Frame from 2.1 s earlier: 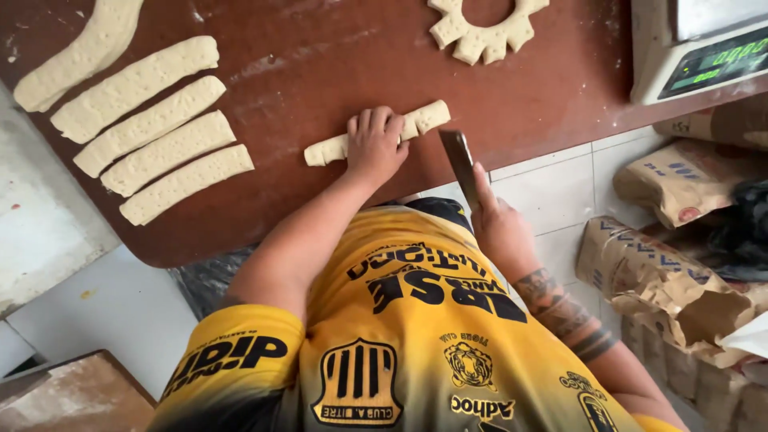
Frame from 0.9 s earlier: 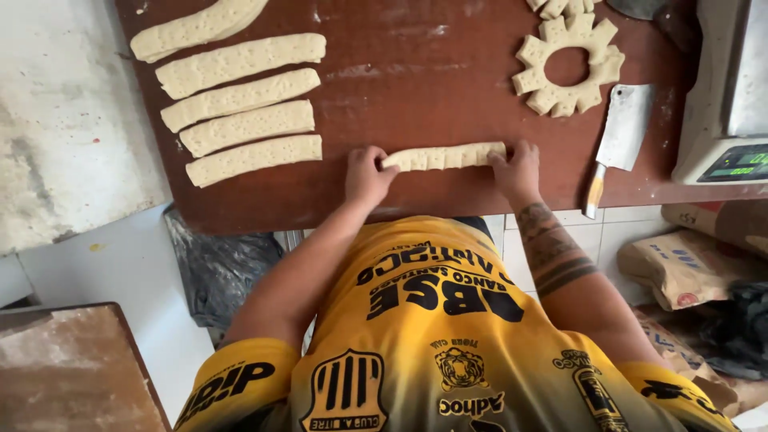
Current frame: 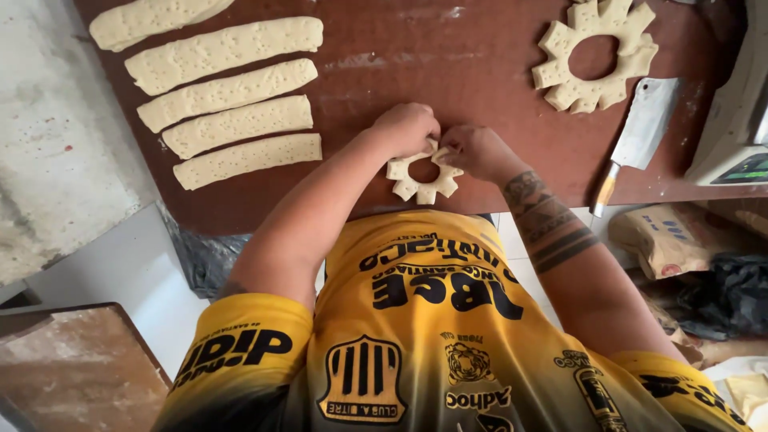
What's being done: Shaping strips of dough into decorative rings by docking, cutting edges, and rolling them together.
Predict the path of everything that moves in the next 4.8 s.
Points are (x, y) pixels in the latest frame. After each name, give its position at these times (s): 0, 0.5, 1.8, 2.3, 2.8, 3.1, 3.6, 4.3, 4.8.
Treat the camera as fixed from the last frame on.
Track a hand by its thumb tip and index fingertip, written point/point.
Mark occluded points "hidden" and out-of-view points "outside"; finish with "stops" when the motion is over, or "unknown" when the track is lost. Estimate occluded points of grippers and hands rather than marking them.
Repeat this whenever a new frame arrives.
cleaver with wooden handle: (640, 134) (640, 134) (640, 134) (640, 134) (640, 134) (640, 134) (640, 134) (646, 148) (417, 223)
docked dough strip: (424, 173) (425, 173) (430, 179) outside outside outside outside outside hidden
docked dough strip: (247, 158) (247, 158) (247, 158) (247, 158) (247, 158) (252, 158) (407, 165) (439, 159) (440, 166)
left hand: (431, 150)/(438, 142) (436, 144)/(435, 138) (419, 187)/(404, 170) (466, 13)/outside (200, 182)/(159, 180) (216, 185)/(195, 187) (344, 186)/(336, 166) (379, 179)/(377, 155) (375, 188)/(373, 171)
right hand: (442, 161)/(440, 144) (438, 153)/(447, 140) (454, 173)/(449, 157) (554, 20)/outside (427, 173)/(429, 164) (311, 156)/(315, 131) (474, 164)/(485, 146) (615, 188)/(638, 171) (416, 268)/(430, 233)

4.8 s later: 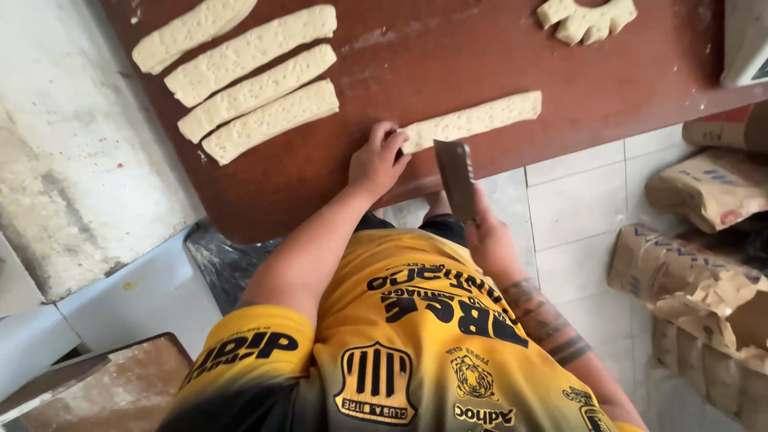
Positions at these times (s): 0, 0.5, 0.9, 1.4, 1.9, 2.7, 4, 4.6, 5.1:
cleaver with wooden handle: (457, 182) (428, 197) (442, 173) (468, 170) (495, 175) (525, 149) (637, 102) (653, 44) (653, 44)
docked dough strip: (468, 121) (462, 126) (461, 122) (468, 121) (472, 121) (473, 121) (466, 120) (468, 120) (456, 160)
left hand: (408, 157)/(404, 138) (396, 158)/(396, 144) (414, 150)/(411, 138) (428, 146)/(429, 130) (449, 141)/(450, 125) (485, 132)/(490, 110) (389, 135)/(370, 122) (420, 138)/(402, 131) (421, 123)/(425, 112)
right hand: (468, 223)/(474, 184) (442, 240)/(436, 197) (449, 224)/(447, 175) (484, 217)/(481, 171) (515, 218)/(513, 171) (554, 196)/(549, 148) (654, 141)/(666, 110) (517, 111)/(533, 96) (489, 125)/(482, 119)

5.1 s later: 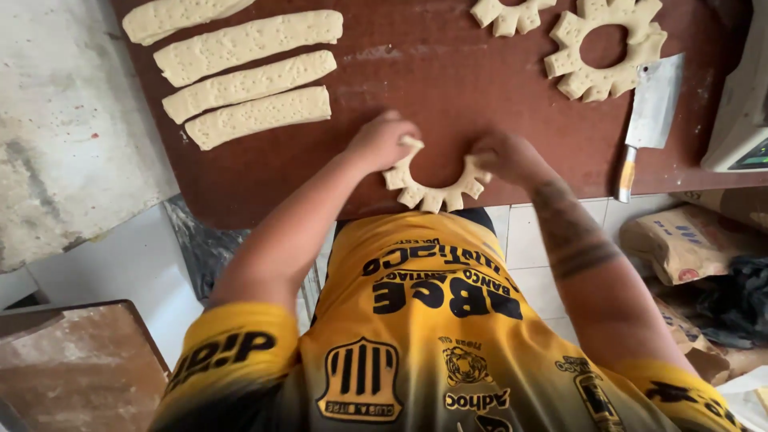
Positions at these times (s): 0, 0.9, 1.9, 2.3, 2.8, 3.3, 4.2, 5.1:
docked dough strip: (437, 192) (436, 180) (439, 182) (437, 179) (439, 174) (453, 148) outside outside
docked dough strip: (258, 115) (258, 115) (258, 115) (258, 115) (258, 115) (258, 115) (258, 115) (340, 140)
left hand: (410, 150)/(417, 138) (454, 141)/(449, 129) (455, 142)/(454, 139) (448, 136)/(465, 110) (430, 167)/(403, 146) (465, 157)/(447, 129) (337, 191)/(329, 185) (283, 155)/(275, 140)
right hand: (476, 164)/(471, 156) (454, 150)/(463, 141) (459, 146)/(461, 139) (458, 139)/(468, 136) (456, 161)/(456, 125) (493, 134)/(487, 113) (541, 135)/(537, 133) (399, 132)/(407, 109)

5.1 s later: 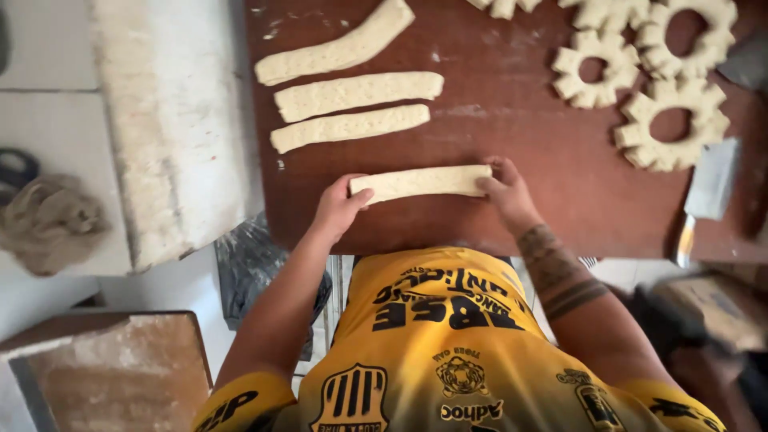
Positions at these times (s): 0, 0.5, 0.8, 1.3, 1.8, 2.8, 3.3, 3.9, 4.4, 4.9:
cleaver with wooden handle: (708, 190) (708, 190) (708, 190) (710, 183) (702, 239) (465, 248) (483, 240) (502, 241) (527, 240) (552, 248)
docked dough strip: (421, 182) (520, 196) (530, 201) (522, 200) (523, 202) (514, 203) (519, 204) stops
left hand: (373, 192)/(364, 177) (454, 196)/(442, 185) (476, 210)/(474, 178) (462, 219)/(470, 191) (461, 217)/(467, 194) (444, 213)/(447, 204) (461, 218)/(467, 205) (483, 216)/(484, 205) (497, 216)/(505, 202) (521, 217)/(529, 202)
right hand: (477, 182)/(485, 161) (596, 198)/(605, 182) (580, 213)/(592, 179) (683, 217)/(723, 207) (677, 272)/(683, 267) (464, 290)/(474, 251) (483, 287)/(494, 248) (507, 289)/(517, 248) (534, 287)/(546, 246) (562, 295)/(573, 254)

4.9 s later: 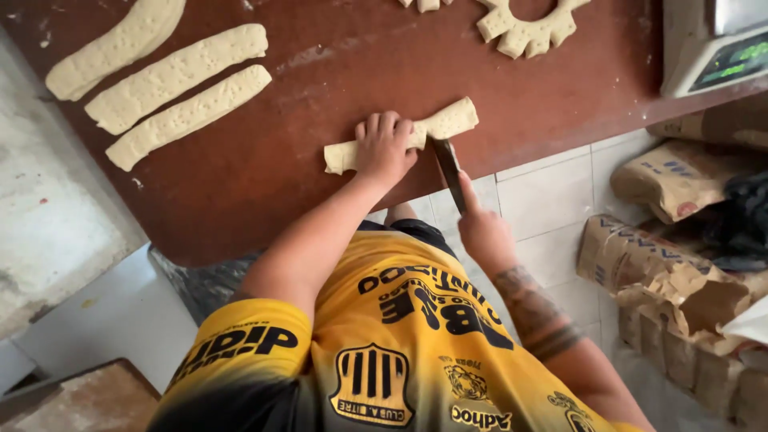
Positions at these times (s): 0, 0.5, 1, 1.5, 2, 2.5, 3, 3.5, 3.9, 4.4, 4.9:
cleaver with wooden handle: (449, 173) (467, 161) (478, 146) (593, 106) (608, 59) stops
docked dough strip: (402, 139) (398, 140) (391, 139) (395, 135) (402, 133) (387, 180) (385, 169) stops
left hand: (408, 151)/(406, 133) (435, 142)/(432, 122) (446, 136)/(446, 115) (326, 152)/(304, 137) (356, 157)/(334, 151) (335, 151)/(337, 132) (380, 138)/(383, 123) (385, 134)/(382, 130) (381, 159)/(377, 162) (357, 143)/(355, 129) (362, 173)/(346, 162)
right hand: (466, 219)/(462, 174) (492, 206)/(484, 163) (501, 190)/(496, 148) (595, 146)/(613, 117) (468, 111)/(464, 96) (411, 147)/(410, 134) (390, 144)/(391, 120) (384, 141)/(390, 123) (387, 139)/(396, 121) (386, 128)/(382, 112) (390, 155)/(390, 137)

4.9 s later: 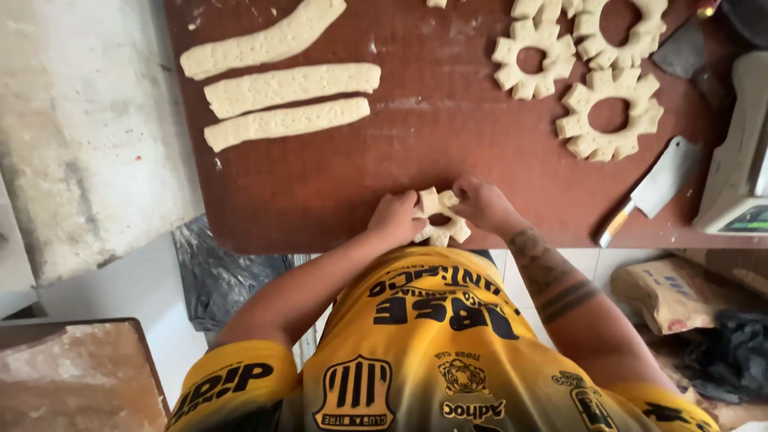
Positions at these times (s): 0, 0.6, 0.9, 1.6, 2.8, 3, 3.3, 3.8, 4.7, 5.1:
cleaver with wooden handle: (658, 185) (658, 185) (658, 185) (658, 185) (611, 240) (452, 237) (382, 223) (394, 224) (437, 222) (456, 229)
docked dough strip: (439, 217) (434, 67) stops
docked dough strip: (287, 121) (287, 121) (290, 124) (364, 160) (434, 177) (437, 180) (435, 179) (438, 181) (435, 180) (431, 179)
left hand: (427, 222)/(414, 207) (398, 71)/(389, 53) (225, 138)/(199, 130) (294, 178)/(281, 162) (367, 199)/(367, 170) (361, 200)/(365, 178) (358, 197)/(359, 179) (362, 201)/(366, 182) (401, 204)/(403, 185) (412, 199)/(418, 178)
right hand: (453, 212)/(456, 196) (493, 92)/(511, 84) (459, 153)/(464, 148) (440, 155)/(452, 151) (569, 295)/(573, 291) (438, 277)/(455, 253) (376, 264)/(385, 230) (384, 267)/(397, 230) (437, 267)/(449, 226) (460, 271)/(472, 232)

